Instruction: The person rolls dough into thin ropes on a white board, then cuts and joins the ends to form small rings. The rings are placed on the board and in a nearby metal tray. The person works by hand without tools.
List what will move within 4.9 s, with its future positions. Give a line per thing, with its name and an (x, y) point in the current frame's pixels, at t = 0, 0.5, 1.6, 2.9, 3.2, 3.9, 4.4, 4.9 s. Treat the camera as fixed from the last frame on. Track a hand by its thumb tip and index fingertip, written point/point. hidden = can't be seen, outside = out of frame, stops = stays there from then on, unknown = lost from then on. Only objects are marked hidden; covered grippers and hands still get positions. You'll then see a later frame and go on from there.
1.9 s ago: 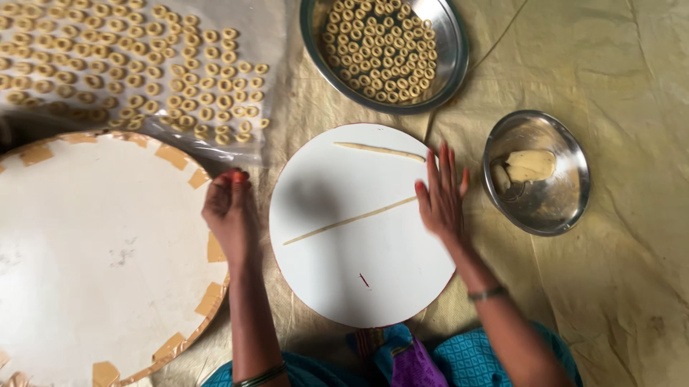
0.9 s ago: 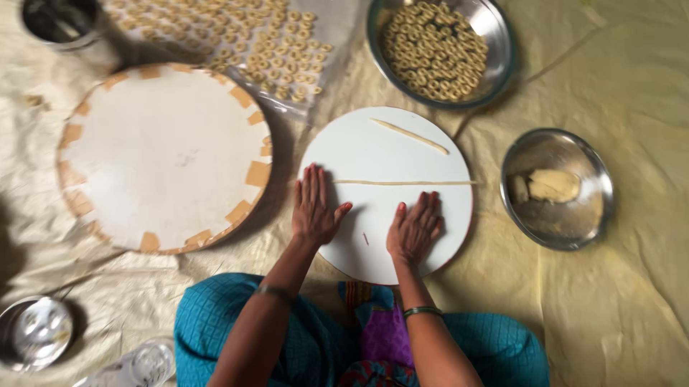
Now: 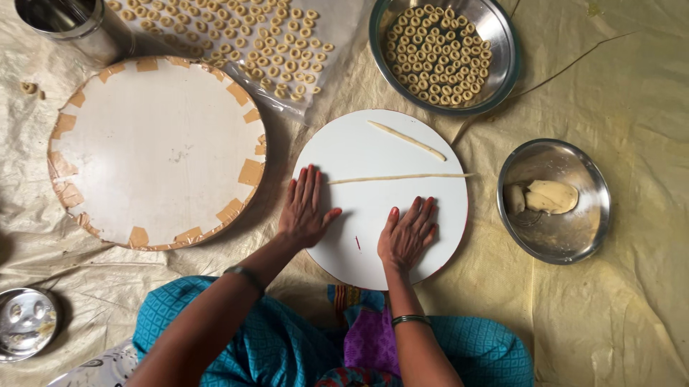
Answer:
long thin dough rope: (385, 177) (386, 170) (386, 182) (374, 181) (374, 186) (376, 181) (372, 193) (373, 205)
left hand: (342, 208)/(316, 170) (357, 179)/(333, 141) (375, 204)/(356, 166) (422, 197)/(399, 158) (418, 209)/(397, 169) (420, 196)/(400, 159) (451, 221)/(440, 182) (448, 241)/(439, 201)
right hand: (395, 210)/(421, 198) (393, 209)/(421, 196) (399, 207)/(424, 196) (509, 208)/(493, 192) (509, 209)/(494, 192) (513, 210)/(497, 192) (520, 214)/(505, 194) (518, 214)/(503, 196)

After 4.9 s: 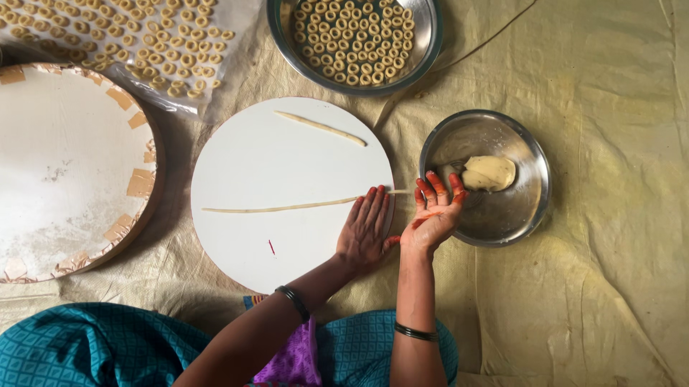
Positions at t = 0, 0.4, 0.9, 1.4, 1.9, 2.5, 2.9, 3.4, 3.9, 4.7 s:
long thin dough rope: (312, 205) (303, 178) (307, 197) (305, 186) (309, 187) (313, 201) (315, 177) (318, 196) (312, 172) (313, 163)
left hand: (400, 235)/(383, 191) (401, 186)/(379, 145) (374, 224)/(344, 182) (368, 190)/(338, 151) (351, 203)/(321, 163) (355, 234)/(325, 191) (340, 181)/(309, 142) (336, 221)/(305, 181) (302, 170)/(267, 134) (274, 177)/(239, 139)
right hand: (467, 195)/(452, 175) (469, 197)/(453, 176) (468, 194)/(452, 174) (452, 188)/(435, 171) (443, 186)/(425, 170) (435, 181)/(417, 168) (429, 180)/(411, 167) (421, 178)/(405, 167) (415, 179)/(400, 168) (412, 180)/(397, 170)

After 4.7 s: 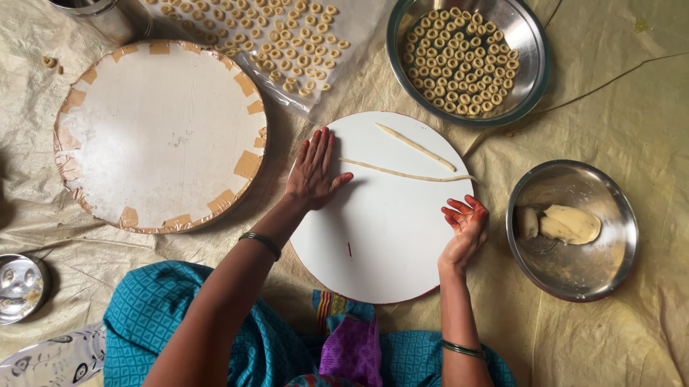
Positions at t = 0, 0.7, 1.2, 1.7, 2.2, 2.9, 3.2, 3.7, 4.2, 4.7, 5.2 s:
long thin dough rope: (390, 172) (386, 172) (385, 176) (385, 177) (385, 179) (389, 178) (389, 165) (386, 180) (386, 185) (386, 183) (374, 182)
left hand: (352, 176)/(329, 135) (336, 188)/(314, 146) (351, 194)/(328, 154) (352, 213)/(334, 171) (358, 211)/(340, 168) (389, 221)/(375, 178) (420, 189)/(401, 150) (435, 211)/(426, 173) (428, 229)/(418, 189) (309, 190)/(300, 170) (307, 180)/(305, 165)
right hand: (485, 211)/(468, 197) (484, 210)/(467, 197) (485, 210)/(466, 198) (486, 209)/(467, 197) (488, 210)/(468, 198) (490, 210)/(469, 197) (492, 210)/(471, 197) (494, 211)/(472, 197) (499, 212)/(476, 199) (467, 207)/(462, 201) (397, 199)/(399, 193)

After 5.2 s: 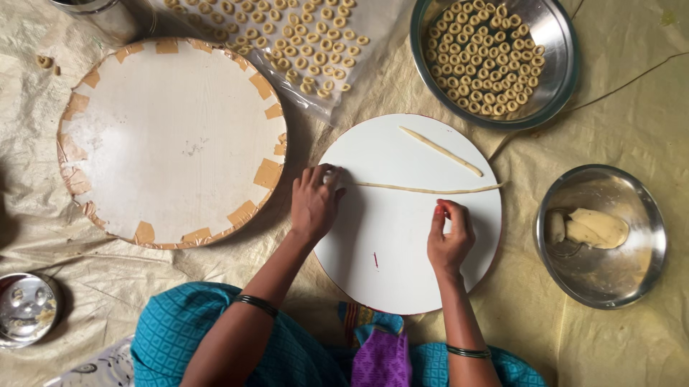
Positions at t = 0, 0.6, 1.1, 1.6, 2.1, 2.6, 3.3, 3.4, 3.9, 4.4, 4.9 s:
long thin dough rope: (415, 190) (416, 190) (432, 194) (429, 193) (432, 193) stops
left hand: (342, 190)/(340, 174) (352, 192)/(353, 190) (360, 195)/(365, 184) (361, 179)/(365, 186) (376, 186)/(380, 179) (380, 192)/(383, 179) (379, 192)/(384, 180) (379, 193)/(382, 181) (376, 197)/(379, 185) (377, 193)/(379, 187) (379, 197)/(377, 190)
right hand: (440, 208)/(442, 202) (383, 199)/(385, 179) (388, 190)/(390, 188) (383, 191)/(387, 188) (383, 191)/(386, 188) (383, 191)/(384, 191) (390, 192)/(385, 197) stops

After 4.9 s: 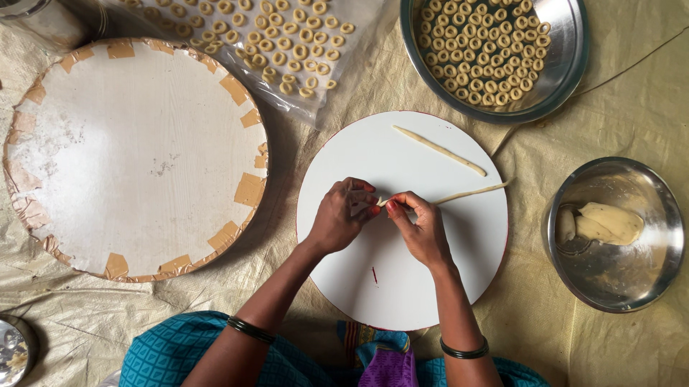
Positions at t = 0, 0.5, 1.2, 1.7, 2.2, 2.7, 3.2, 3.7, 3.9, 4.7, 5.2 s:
small dough ring: hidden (370, 187) (377, 194) (382, 201) (383, 204) (381, 199) (383, 199) (377, 196) (355, 186) (338, 178) (338, 178)
left hand: (378, 211)/(375, 202) (368, 194)/(374, 200) (375, 201)/(379, 207) (376, 205)/(383, 207) (380, 212)/(379, 218) (382, 208)/(375, 197) (381, 209)/(377, 201) (375, 203)/(366, 192) (353, 191)/(351, 184) (364, 216)/(365, 196) (368, 216)/(378, 208)
right hand: (387, 204)/(386, 208) (403, 195)/(401, 199) (397, 206)/(386, 188) (393, 206)/(389, 185) (387, 209)/(384, 202) (390, 201)/(386, 192) (388, 201)/(383, 196) (390, 202)/(391, 190) (400, 200)/(398, 190) (513, 215)/(517, 202) (498, 203)/(499, 194)

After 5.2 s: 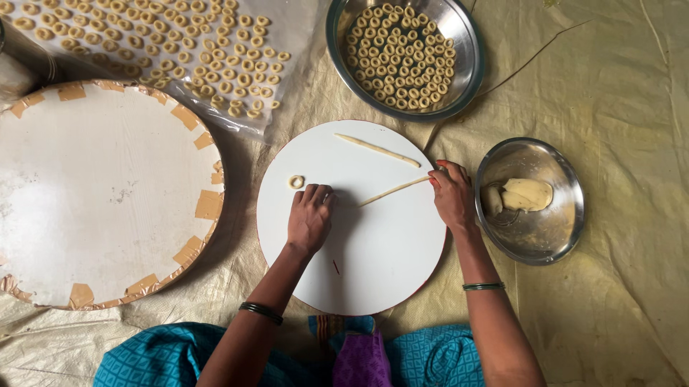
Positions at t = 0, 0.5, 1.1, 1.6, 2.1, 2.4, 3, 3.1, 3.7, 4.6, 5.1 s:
long thin dough rope: (393, 190) (381, 194) (384, 191) (382, 188) stops
left hand: (327, 205)/(334, 197) (329, 210)/(330, 211) (332, 211)/(335, 200) (329, 204)/(331, 207) (328, 190)/(333, 194) (331, 195)/(330, 190) (322, 201)/(334, 189) (322, 202)/(333, 190) (322, 203)/(330, 190) (323, 190)/(324, 186) (307, 175)/(318, 179)
right hand: (431, 180)/(430, 173) (423, 186)/(421, 180) (339, 216)/(335, 201) (341, 196)/(341, 195) (331, 205)/(330, 196) (334, 202)/(334, 193) (338, 207)/(343, 191) (339, 207)/(344, 190) (335, 209)/(342, 192) (341, 200)/(349, 187) (335, 203)/(338, 192)

